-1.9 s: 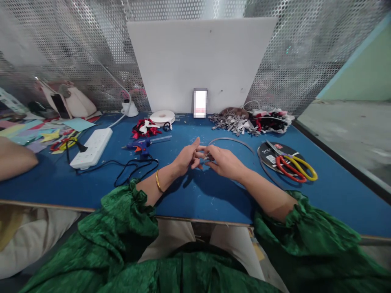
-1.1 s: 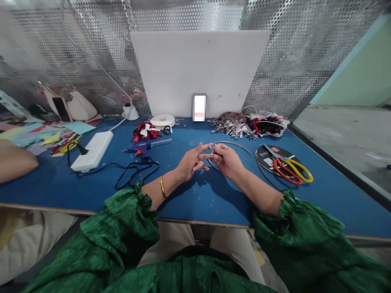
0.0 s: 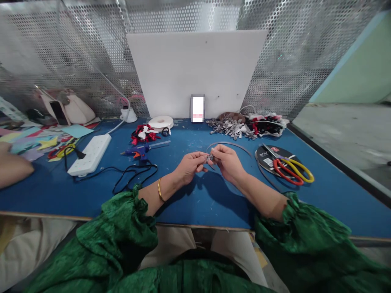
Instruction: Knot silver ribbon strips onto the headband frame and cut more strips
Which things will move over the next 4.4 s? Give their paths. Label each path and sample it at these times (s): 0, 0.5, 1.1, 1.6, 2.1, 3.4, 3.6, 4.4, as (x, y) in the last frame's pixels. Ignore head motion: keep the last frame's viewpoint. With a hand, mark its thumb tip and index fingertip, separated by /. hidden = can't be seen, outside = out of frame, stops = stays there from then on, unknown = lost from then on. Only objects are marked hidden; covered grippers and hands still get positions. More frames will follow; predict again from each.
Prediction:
right hand: (210, 150)/(216, 156) (208, 151)/(215, 157) (207, 152)/(210, 152) (211, 151)/(213, 154) (211, 152)/(209, 155) (209, 156)/(205, 157) (209, 156)/(205, 156) (211, 157)/(208, 160)

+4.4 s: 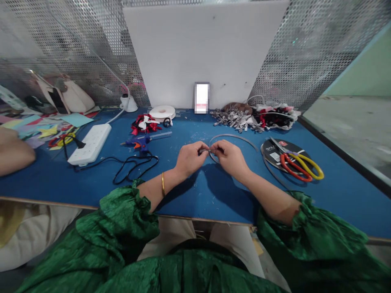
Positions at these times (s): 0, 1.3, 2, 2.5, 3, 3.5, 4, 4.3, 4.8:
left hand: (207, 152)/(210, 150) (210, 148)/(209, 151) (208, 147)/(208, 150) (206, 144)/(206, 148) (209, 143)/(207, 145) (213, 149)/(209, 148) (210, 144)/(206, 147) (206, 141)/(202, 145) (209, 142)/(207, 144)
right hand: (214, 150)/(211, 153) (211, 151)/(213, 151) (210, 148)/(217, 154) (215, 147)/(219, 150) (212, 144)/(219, 148) (213, 145)/(218, 149) (212, 148)/(215, 152) (211, 150)/(213, 154) (210, 149)/(214, 156)

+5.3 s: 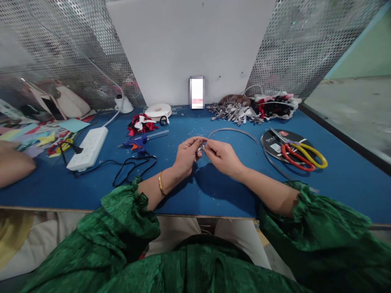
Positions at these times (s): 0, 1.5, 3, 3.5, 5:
left hand: (204, 138)/(207, 141) (198, 135)/(204, 138) (205, 145)/(201, 152) (207, 148)/(197, 152) (208, 146)/(207, 153)
right hand: (205, 148)/(213, 156) (207, 145)/(208, 152) (205, 151)/(205, 159) (208, 159)/(203, 161) (208, 141)/(212, 146)

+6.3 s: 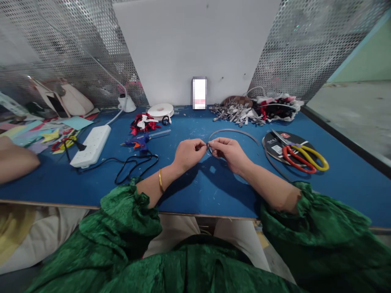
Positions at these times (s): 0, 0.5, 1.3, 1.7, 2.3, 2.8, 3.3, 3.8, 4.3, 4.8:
silver ribbon strip: (208, 145) (208, 145) (208, 144) (206, 152) (206, 152) (205, 152) (203, 154) (208, 146) stops
left hand: (206, 147)/(206, 152) (206, 147)/(207, 149) (209, 142)/(208, 143) (209, 148)/(209, 144) (208, 145)/(208, 143) (209, 145)/(206, 147) (208, 146)/(207, 150) (210, 145)/(208, 147) (211, 152)/(207, 153) (211, 143)/(209, 150)
right hand: (208, 143)/(212, 147) (207, 146)/(212, 150) (211, 144)/(213, 148) (208, 144)/(219, 152) (208, 142)/(219, 151) (207, 145)/(216, 155) (204, 155)/(212, 158) (210, 142)/(220, 152) (209, 143)/(219, 152) (211, 138)/(219, 150)

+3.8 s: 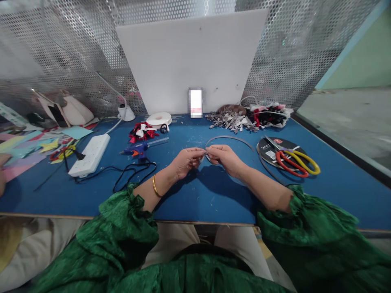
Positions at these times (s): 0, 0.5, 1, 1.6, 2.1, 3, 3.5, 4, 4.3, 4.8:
left hand: (206, 152)/(205, 154) (208, 158)/(204, 160) (207, 150)/(206, 157) (212, 158)/(205, 161) (211, 160)/(208, 162) (208, 150)/(208, 153) (212, 157)/(206, 162) (209, 156)/(204, 162) (206, 164)/(206, 162) (203, 164)/(205, 159)
right hand: (206, 149)/(216, 158) (206, 151)/(216, 159) (207, 145)/(215, 156) (205, 153)/(216, 158) (205, 153)/(213, 160) (208, 146)/(215, 154) (206, 148)/(215, 156) (204, 162)/(210, 160) stops

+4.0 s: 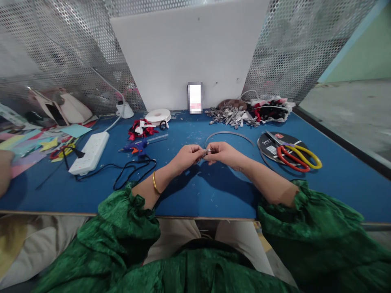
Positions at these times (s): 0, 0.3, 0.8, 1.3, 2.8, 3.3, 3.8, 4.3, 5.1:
left hand: (209, 151)/(204, 158) (206, 160)/(206, 158) (203, 160)/(205, 155) (203, 163)/(206, 150) (204, 147)/(204, 146) (204, 151)/(205, 147) (202, 150)/(204, 147) (195, 140)/(199, 142) (201, 146)/(202, 144)
right hand: (203, 158)/(210, 156) (205, 161)/(210, 157) (205, 158)/(210, 156) (210, 155)/(212, 157) (206, 146)/(213, 154) (204, 150)/(212, 157) (204, 152)/(213, 157) (210, 137)/(215, 150) (208, 148)/(215, 154)

